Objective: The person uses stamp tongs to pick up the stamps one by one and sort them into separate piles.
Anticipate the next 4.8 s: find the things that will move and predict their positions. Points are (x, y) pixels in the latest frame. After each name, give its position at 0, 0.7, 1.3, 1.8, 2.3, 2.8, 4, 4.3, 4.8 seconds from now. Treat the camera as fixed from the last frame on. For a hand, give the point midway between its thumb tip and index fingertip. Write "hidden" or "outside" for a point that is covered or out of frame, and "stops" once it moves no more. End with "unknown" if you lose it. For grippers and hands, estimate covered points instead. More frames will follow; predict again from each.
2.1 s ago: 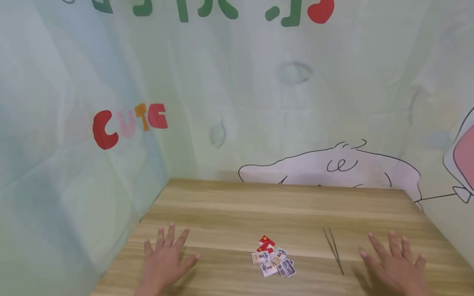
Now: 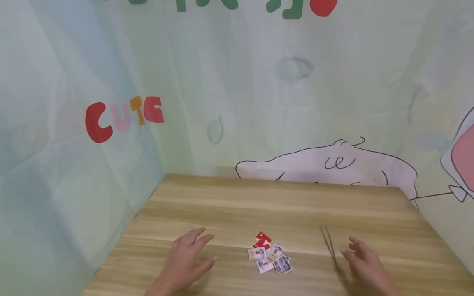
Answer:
left hand: (206, 245) (226, 249) (235, 253) (242, 256) (248, 259) stops
right hand: (335, 240) (328, 241) (319, 240) stops

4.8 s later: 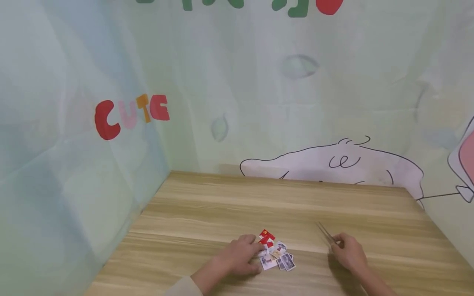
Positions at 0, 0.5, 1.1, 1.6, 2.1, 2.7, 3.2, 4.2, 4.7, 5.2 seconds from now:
metal stamp tongs: (329, 236) (331, 236) (326, 241) (332, 246) (330, 252) (326, 259) (320, 262) (310, 262) stops
left hand: (254, 256) (257, 259) (264, 267) (268, 271) stops
right hand: (323, 241) (325, 241) (320, 243) (325, 246) (323, 252) (319, 259) (313, 261) (302, 261) stops

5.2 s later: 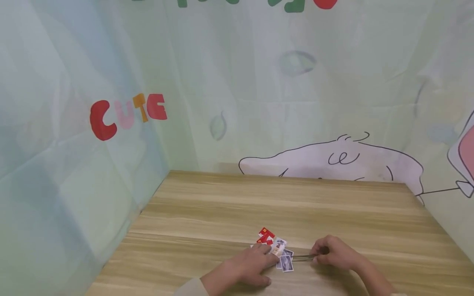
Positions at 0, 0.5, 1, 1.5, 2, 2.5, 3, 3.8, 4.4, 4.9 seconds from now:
metal stamp tongs: (309, 257) (309, 257) (307, 258) (308, 258) (312, 258) (312, 256) (320, 255) (332, 245) (336, 237) (337, 232)
dark purple stamp: (286, 263) (286, 263) (286, 264) (287, 264) (290, 262) (289, 257) (297, 254) (310, 240) (314, 232) (315, 226)
right hand: (302, 257) (301, 257) (299, 258) (301, 258) (305, 257) (306, 256) (314, 256) (325, 246) (329, 239) (330, 233)

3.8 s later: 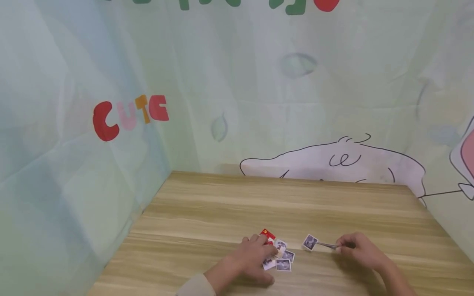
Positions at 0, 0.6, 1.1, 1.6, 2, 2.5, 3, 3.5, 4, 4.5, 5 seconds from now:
metal stamp tongs: (333, 247) (336, 238) (338, 233) (337, 227) (337, 223) (336, 219) (335, 219) (338, 220) stops
dark purple stamp: (310, 242) (315, 234) (316, 227) (316, 219) (317, 215) (318, 210) (317, 211) (321, 211) stops
right hand: (326, 247) (329, 240) (331, 235) (330, 229) (331, 225) (330, 221) (329, 221) (333, 221) stops

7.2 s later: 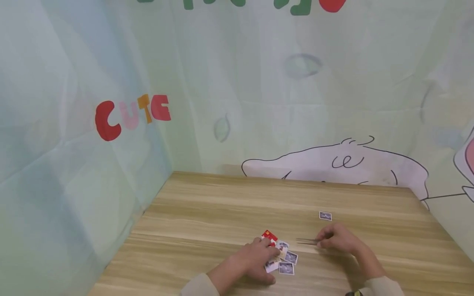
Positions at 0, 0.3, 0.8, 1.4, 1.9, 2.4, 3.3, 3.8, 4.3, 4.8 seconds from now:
metal stamp tongs: (313, 242) (310, 241) (305, 242) (302, 243) (303, 244) (303, 244) (306, 245) (309, 241) (310, 236) (309, 231)
white illustrated stamp: (282, 249) (282, 249) (282, 249) (282, 249) (282, 249) (281, 249) (284, 246) (287, 242) (287, 235) (288, 230)
left hand: (268, 265) (268, 265) (268, 264) (268, 264) (267, 265) (267, 266) (264, 261) (260, 252) (257, 254) (257, 255)
right hand: (307, 241) (303, 241) (298, 242) (294, 243) (296, 243) (296, 243) (301, 242) (303, 240) (304, 236) (303, 232)

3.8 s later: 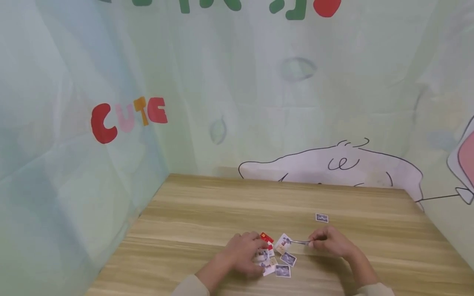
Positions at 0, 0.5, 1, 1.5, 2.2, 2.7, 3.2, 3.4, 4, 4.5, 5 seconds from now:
metal stamp tongs: (305, 243) (306, 237) (306, 233) (307, 229) (307, 220) (307, 218) (305, 217) (306, 217) (307, 217) (310, 219) (309, 224)
white illustrated stamp: (283, 244) (284, 237) (284, 232) (286, 224) (287, 215) stops
right hand: (299, 242) (300, 238) (299, 234) (299, 230) (300, 221) (300, 219) (299, 218) (299, 218) (301, 220) (303, 221) (302, 226)

